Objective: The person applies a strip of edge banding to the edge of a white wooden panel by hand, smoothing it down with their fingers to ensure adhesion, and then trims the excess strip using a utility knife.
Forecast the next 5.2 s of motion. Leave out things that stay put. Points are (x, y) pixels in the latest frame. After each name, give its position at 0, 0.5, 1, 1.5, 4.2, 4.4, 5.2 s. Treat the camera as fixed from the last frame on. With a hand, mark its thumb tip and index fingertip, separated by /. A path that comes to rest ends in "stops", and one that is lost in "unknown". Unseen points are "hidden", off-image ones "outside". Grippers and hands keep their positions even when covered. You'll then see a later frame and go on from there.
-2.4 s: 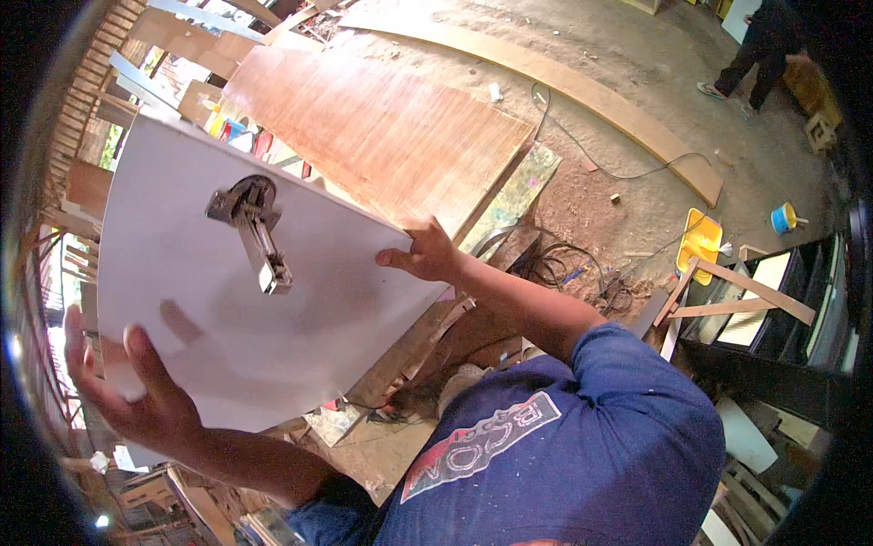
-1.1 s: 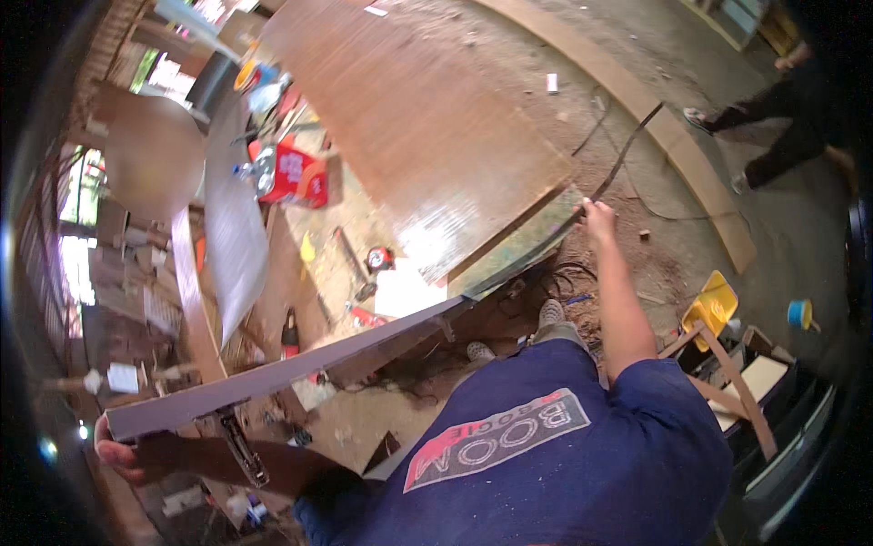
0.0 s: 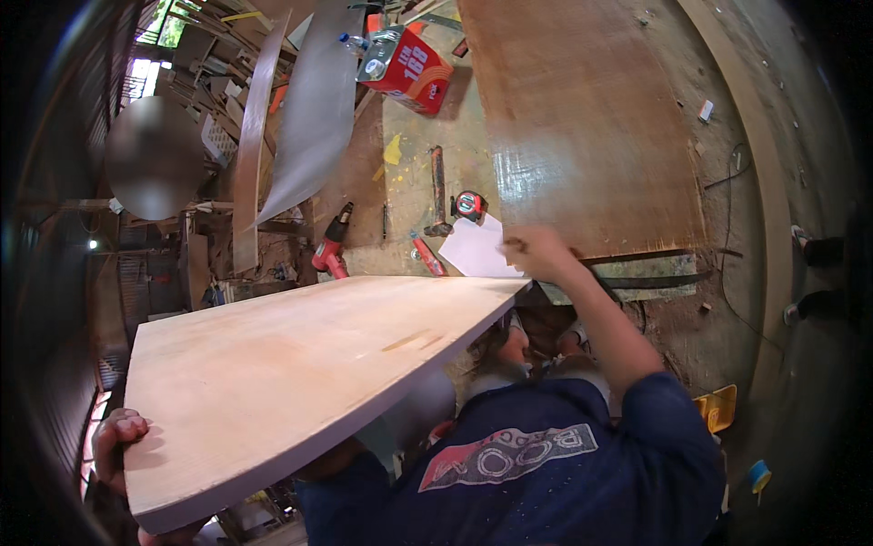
white wooden panel with hinges: (300, 375) (272, 385) (308, 361) (353, 326) (369, 377) (368, 387) (374, 393)
red utility knife: (427, 255) (420, 247) (482, 203) (574, 326) (529, 307) stops
left hand: (136, 487)/(104, 434) (156, 481)/(117, 444) (100, 475)/(85, 392) (80, 389)/(65, 388) (119, 485)/(99, 412) (124, 498)/(100, 417) unknown
right hand: (506, 252)/(505, 246) (438, 272)/(431, 266) (497, 229)/(497, 216) (566, 342)/(586, 334) (525, 321)/(538, 303) stops

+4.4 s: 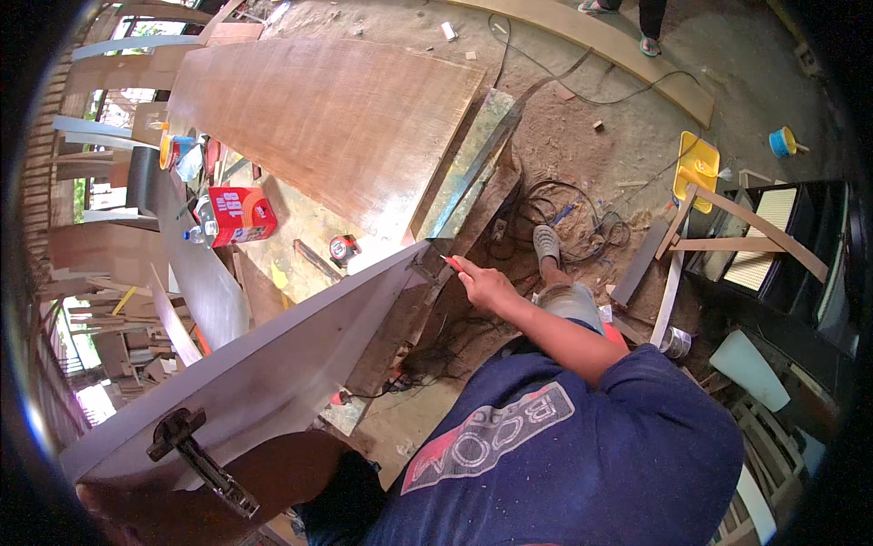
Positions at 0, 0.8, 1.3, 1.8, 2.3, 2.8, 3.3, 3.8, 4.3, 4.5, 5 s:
white wooden panel with hinges: (280, 362) (274, 353) (270, 346) (215, 403) (171, 443) (152, 494) (173, 470) (175, 445) (161, 440) (162, 446) (168, 439)
edge banding strip: (491, 150) (491, 150) (491, 150) (487, 146) (432, 121) (240, 75) (90, 161) (57, 246) (58, 410) (64, 428) (67, 422)
red utility knife: (453, 263) (451, 258) (542, 164) (505, 101) (432, 95) (199, 87) (50, 209) (57, 233) (151, 121) (401, 131) (451, 185)
right hand: (460, 275)/(456, 255) (458, 270)/(453, 250) (522, 171)/(530, 184) (489, 114)/(505, 120) (425, 106)/(440, 103) (247, 96)/(248, 76) (113, 161)/(99, 153) (122, 194)/(102, 178) (211, 141)/(195, 99) (397, 143)/(396, 129) (467, 175)/(462, 163)

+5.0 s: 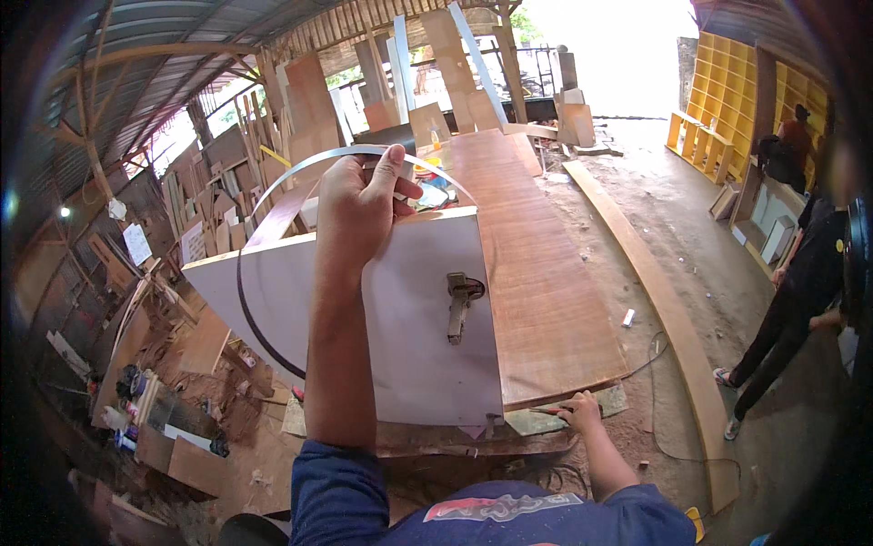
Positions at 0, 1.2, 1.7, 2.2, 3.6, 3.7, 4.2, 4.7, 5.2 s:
white wooden panel with hinges: (382, 321) (381, 319) (386, 313) (387, 314) (366, 323) (357, 324) (354, 322) (344, 324) (344, 324)
edge banding strip: (297, 168) (279, 185) (284, 184) (282, 186) (319, 175) (318, 176) (299, 175) (258, 253) (271, 225)
left hand: (401, 140)/(402, 166) (412, 150)/(411, 177) (418, 152)/(413, 176) (416, 154)/(413, 177) (360, 190)/(354, 191) (312, 225)/(303, 213) (247, 271)/(230, 244) (195, 351)/(204, 321) (166, 284)/(181, 264)
right hand: (559, 414)/(564, 405) (493, 204)/(484, 196) (509, 206)/(498, 196) (522, 187)/(538, 206) (379, 157)/(432, 172) (386, 159)/(439, 174) (401, 142)/(444, 178) (418, 144)/(460, 174) (459, 123)/(485, 160)

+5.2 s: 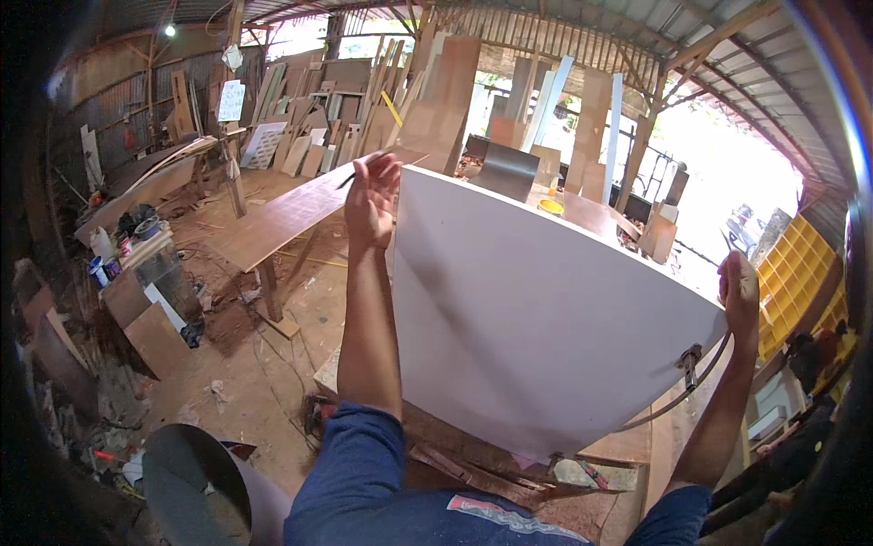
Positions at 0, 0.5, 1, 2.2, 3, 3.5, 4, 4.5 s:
edge banding strip: (600, 218) (615, 216) (614, 199) (655, 269) (662, 274) (663, 271) (639, 259) (585, 233)
left hand: (354, 162)/(381, 155) (405, 157)/(417, 157) (419, 162)/(424, 158) (397, 165)/(405, 160) (394, 164)/(400, 159) (391, 167)/(397, 159) (400, 169)/(401, 164) (407, 171)/(406, 165)
right hand: (737, 253)/(724, 277) (759, 311)/(744, 320) (757, 334)/(742, 333) (732, 326)/(729, 309) (731, 325)/(728, 312) (729, 327)/(729, 309) (729, 319)/(728, 306) (644, 270)/(640, 252)

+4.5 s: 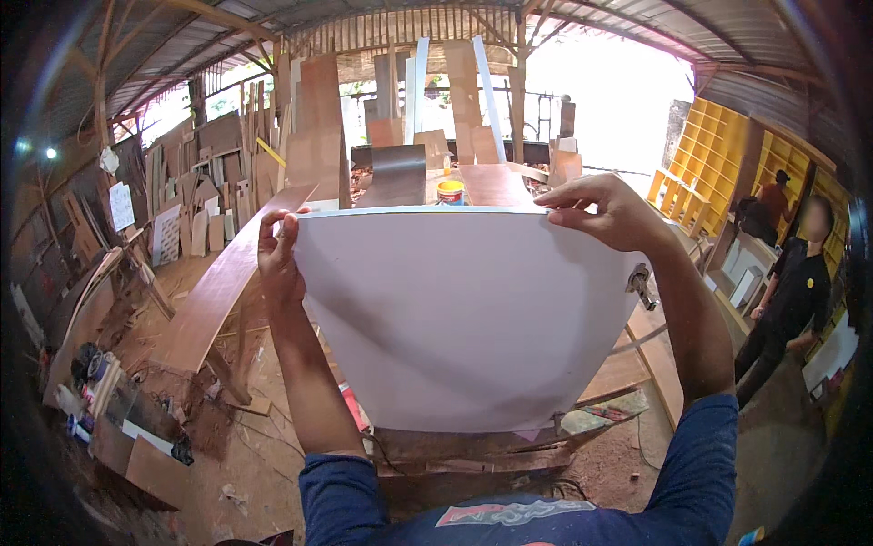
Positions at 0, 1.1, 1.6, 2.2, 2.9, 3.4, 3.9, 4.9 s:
white wooden panel with hinges: (457, 317) (440, 321) (432, 320) (426, 318) (434, 316) (473, 312) (502, 317) (550, 307)
edge banding strip: (477, 209) (415, 218) (363, 211) (480, 204) (476, 202) (546, 205) (550, 213) (597, 217)
left hand: (285, 221)/(284, 214) (293, 227)/(292, 219) (295, 221)/(294, 212) (298, 219)/(293, 202) (288, 207)/(307, 206) (284, 207)/(297, 214) (267, 211)/(276, 219) (375, 215)/(359, 219)
right hand: (552, 221)/(542, 203) (442, 227)/(437, 219) (389, 219)/(384, 212) (326, 216)/(321, 208) (307, 219)/(306, 209) (439, 212)/(444, 215) (624, 223)/(621, 218) (657, 234)/(661, 229)

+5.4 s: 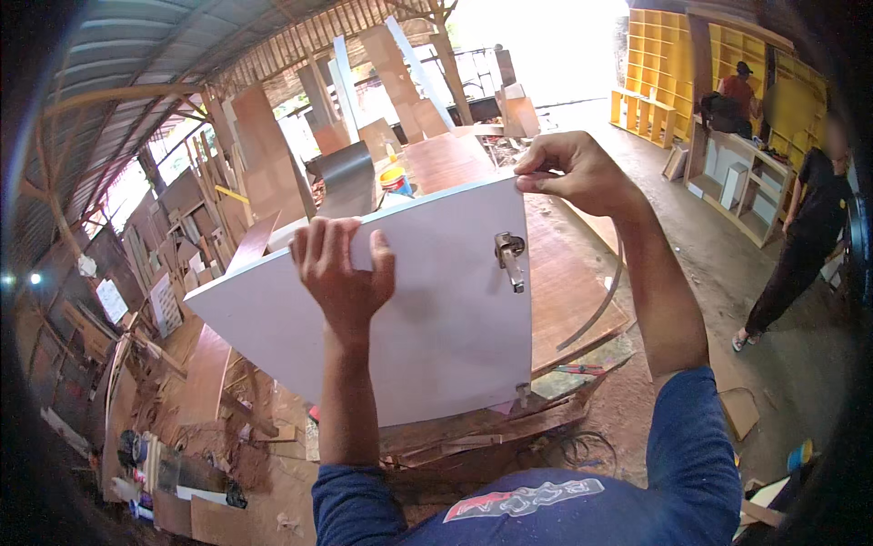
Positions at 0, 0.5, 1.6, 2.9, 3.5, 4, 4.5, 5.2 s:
white wooden panel with hinges: (389, 311) (421, 315) (449, 309) (425, 295) (410, 295) (423, 288) (410, 296) (423, 300)
edge banding strip: (416, 201) (390, 207) (412, 201) (431, 195) (422, 195) (434, 192) (422, 194) (424, 194)
left hand: (369, 236)/(355, 231) (503, 191)/(496, 177) (513, 193)/(504, 172) (334, 250)/(329, 225) (221, 280)/(215, 269) unknown

